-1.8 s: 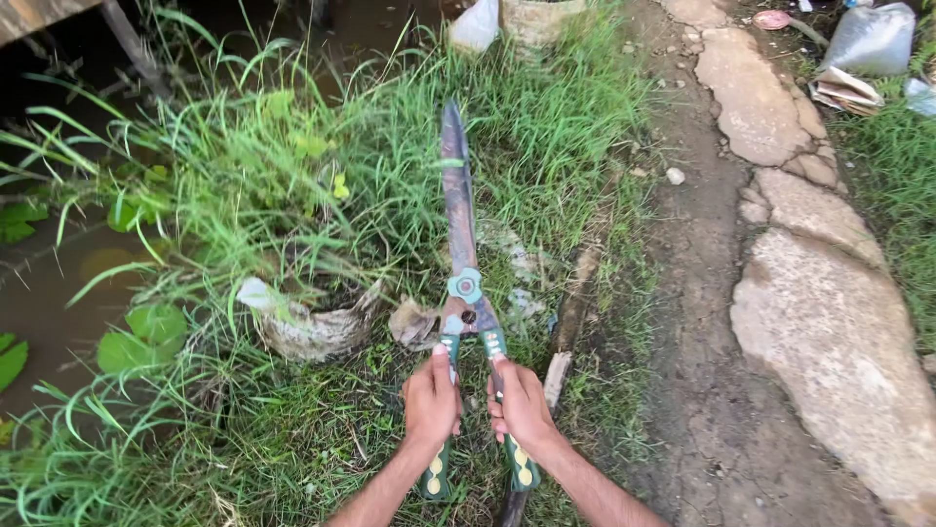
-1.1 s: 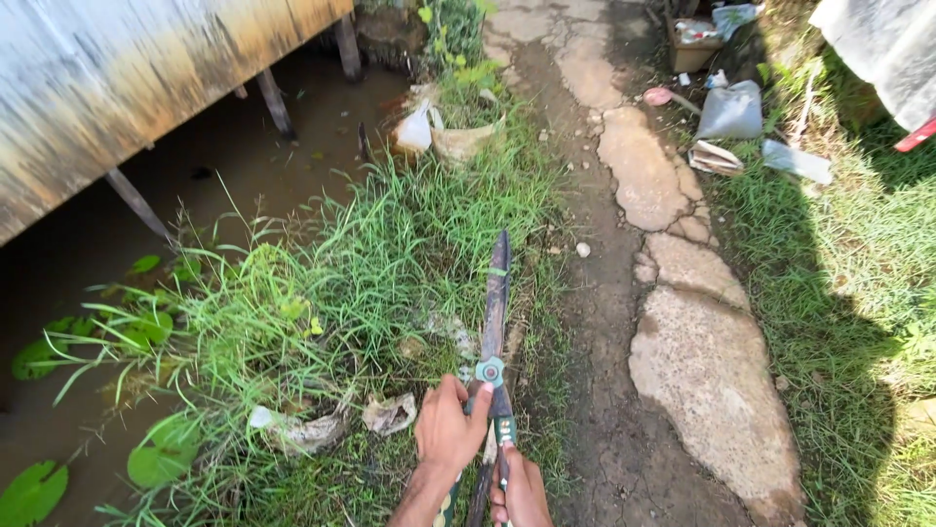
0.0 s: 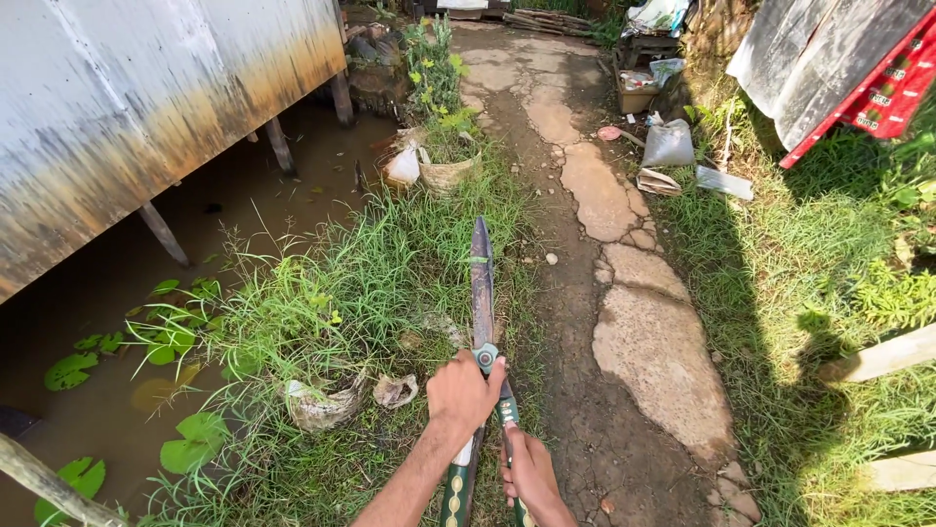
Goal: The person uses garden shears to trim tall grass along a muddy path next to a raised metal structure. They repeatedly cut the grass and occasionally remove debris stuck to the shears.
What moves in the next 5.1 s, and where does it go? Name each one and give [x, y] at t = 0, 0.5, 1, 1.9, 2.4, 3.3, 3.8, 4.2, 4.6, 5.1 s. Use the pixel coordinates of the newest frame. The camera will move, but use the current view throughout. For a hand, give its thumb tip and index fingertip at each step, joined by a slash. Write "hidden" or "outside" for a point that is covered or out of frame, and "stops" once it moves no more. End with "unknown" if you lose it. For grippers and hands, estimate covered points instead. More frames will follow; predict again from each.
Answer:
green-handled garden shears: [487, 356] [494, 363] [493, 341] [562, 307] [539, 279] [503, 254] [489, 278] [473, 290] [466, 304] [452, 313]
left hand: [500, 357]/[471, 373] [514, 371]/[480, 382] [481, 410]/[485, 422] [560, 364]/[555, 374] [541, 329]/[538, 338] [510, 290]/[508, 302] [501, 305]/[496, 319] [486, 310]/[488, 328] [475, 323]/[478, 339] [464, 335]/[469, 345]
right hand: [511, 426]/[502, 458] [526, 433]/[520, 470] [520, 413]/[508, 448] [587, 358]/[584, 388] [562, 319]/[561, 345] [528, 279]/[529, 303] unknown

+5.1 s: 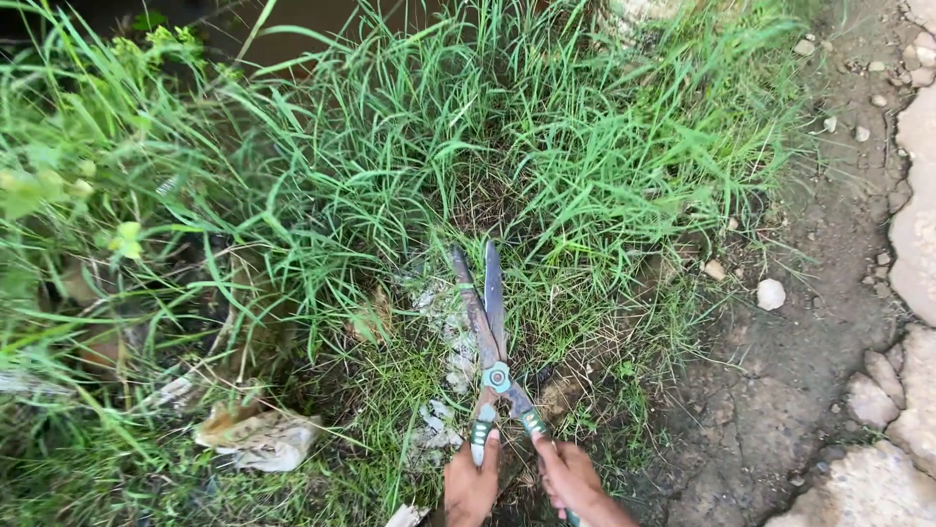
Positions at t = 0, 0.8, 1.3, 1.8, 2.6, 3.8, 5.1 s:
green-handled garden shears: [497, 378] [492, 376] [463, 353] [483, 360] [480, 354] [501, 393] [493, 380]
left hand: [495, 438]/[498, 461] [470, 430]/[471, 437] [463, 410]/[473, 427] [461, 417]/[463, 434] [473, 405]/[480, 426] [471, 442]/[465, 434] [460, 430]/[454, 444]
right hand: [539, 444]/[543, 472] [536, 425]/[542, 456] [496, 410]/[497, 439] [530, 420]/[536, 450] [506, 408]/[504, 438] [550, 437]/[562, 467] [546, 420]/[559, 444]

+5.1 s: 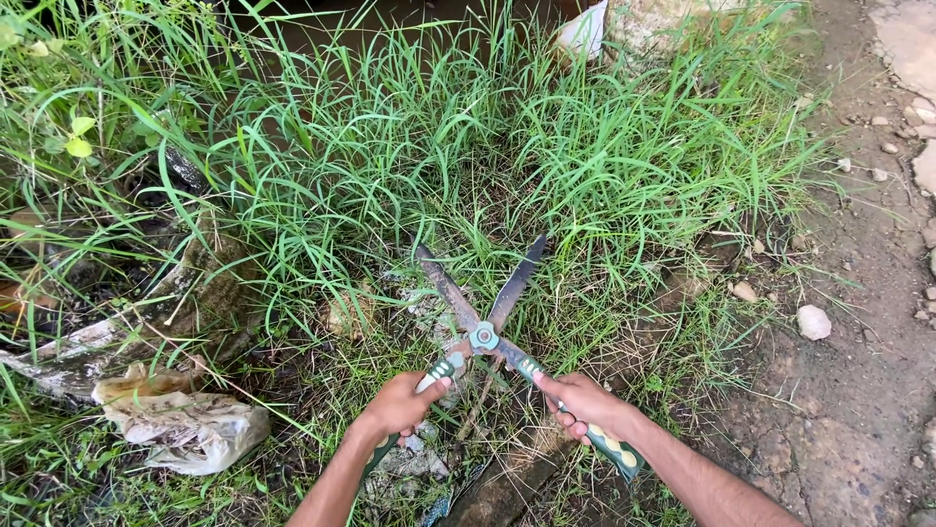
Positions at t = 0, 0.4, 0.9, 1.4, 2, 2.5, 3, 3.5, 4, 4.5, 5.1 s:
green-handled garden shears: [484, 337] [457, 315] [461, 310] [483, 329] [469, 321] [492, 325] [476, 305] [458, 293] [490, 328] [525, 352] [518, 341]
left hand: [445, 388]/[437, 404] [464, 375]/[468, 385] [465, 377]/[467, 395] [448, 381]/[446, 388] [465, 381]/[468, 394] [463, 378]/[451, 398] [448, 361]/[445, 376] [457, 357]/[468, 376] [465, 391]/[466, 413] [492, 404]/[484, 423] [515, 409]/[520, 429]
right hand: [540, 383]/[554, 409] [493, 370]/[493, 406] [494, 371]/[500, 407] [532, 373]/[547, 407] [501, 378]/[503, 413] [543, 380]/[551, 412] [525, 356]/[528, 387] [494, 356]/[495, 387] [541, 394]/[547, 421] [576, 414]/[583, 441] [550, 408]/[550, 443]

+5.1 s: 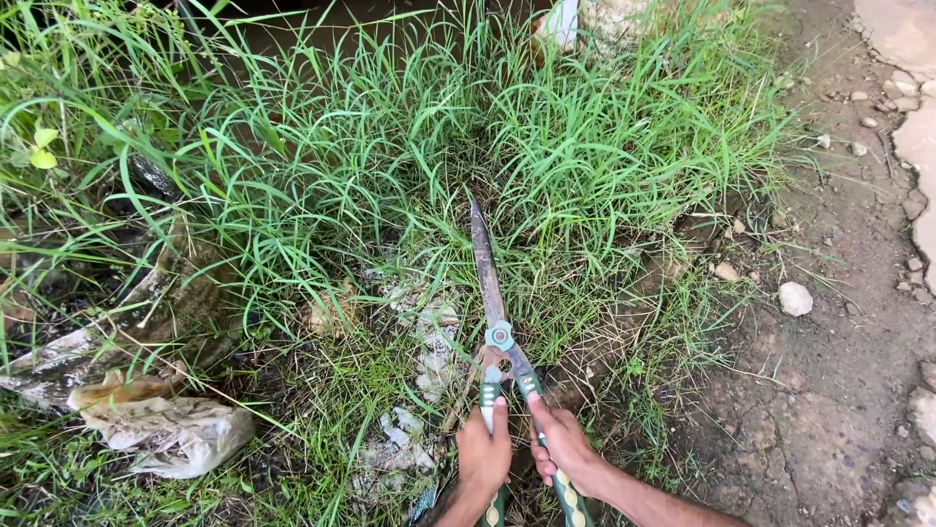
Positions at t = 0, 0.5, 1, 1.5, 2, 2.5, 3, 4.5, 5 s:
green-handled garden shears: [500, 337] [475, 339] [458, 351] [431, 346] [456, 334] [450, 284] [447, 275] [452, 304] [464, 311]
left hand: [500, 404]/[505, 424] [444, 401]/[438, 418] [425, 413]/[422, 425] [437, 411]/[448, 431] [431, 392]/[430, 414] [431, 335]/[416, 343] [443, 339]/[448, 351] [446, 370]/[451, 386] [449, 374]/[453, 393]
right hand: [534, 402]/[534, 437] [533, 390]/[544, 418] [510, 394]/[529, 425] [471, 401]/[476, 428] [507, 386]/[518, 410] [492, 336]/[489, 364] [476, 339]/[476, 369] [484, 358]/[489, 396] [499, 371]/[503, 404]

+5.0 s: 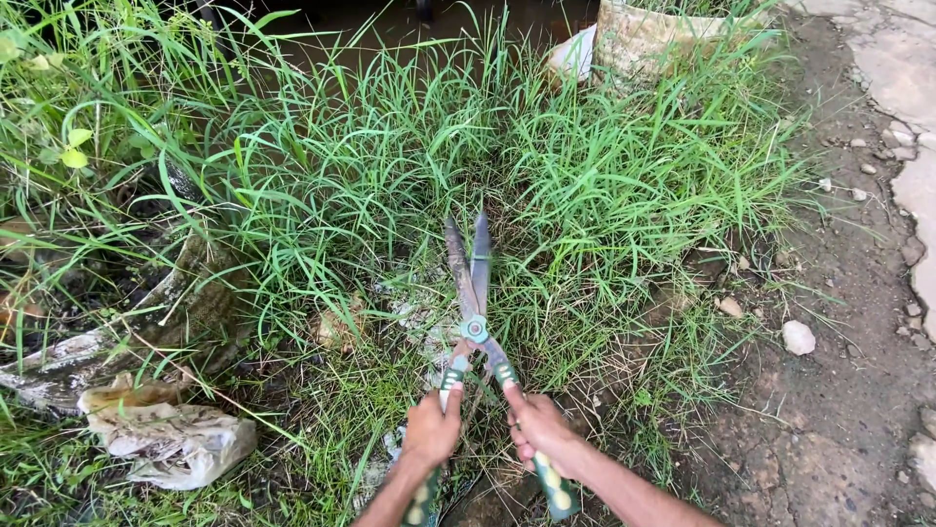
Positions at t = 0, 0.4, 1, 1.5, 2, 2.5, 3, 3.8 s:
green-handled garden shears: [475, 329] [475, 341] [479, 311] [470, 312] [502, 308] [456, 346] [411, 348] [504, 369]
left hand: [457, 393]/[460, 412] [438, 392]/[435, 398] [462, 372]/[466, 389] [469, 376]/[477, 396] [483, 377]/[490, 392] [456, 423]/[475, 431] [400, 424]/[414, 440] [476, 425]/[476, 446]
right hand: [508, 392]/[511, 426] [522, 392]/[533, 421] [507, 369]/[506, 399] [501, 381]/[501, 406] [522, 387]/[514, 419] [498, 420]/[496, 449] [461, 415]/[470, 443] [553, 427]/[564, 460]

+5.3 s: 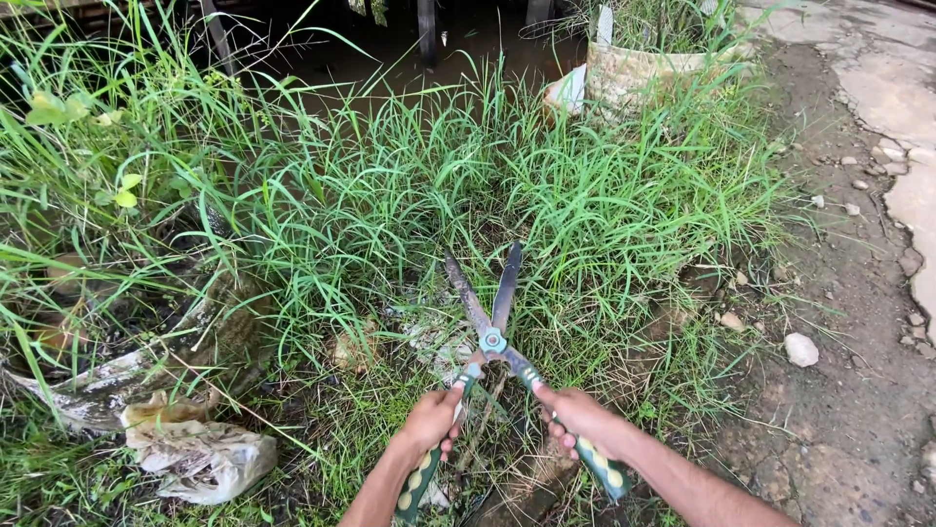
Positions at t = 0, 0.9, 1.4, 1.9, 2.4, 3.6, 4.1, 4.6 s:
green-handled garden shears: [493, 341] [482, 326] [493, 326] [480, 302] [492, 384] [502, 386] [476, 373] [493, 371]
left hand: [457, 393]/[463, 404] [455, 381]/[453, 401] [465, 376]/[465, 395] [470, 367]/[479, 388] [457, 432]/[444, 457] [469, 431]/[467, 456] [474, 430]/[476, 440] [460, 428]/[461, 455]
right hand: [540, 394]/[546, 421] [533, 385]/[538, 409] [533, 377]/[535, 407] [508, 375]/[504, 399] [547, 434]/[560, 459] [558, 433]/[572, 459] [508, 434]/[508, 461] [543, 427]/[552, 453]

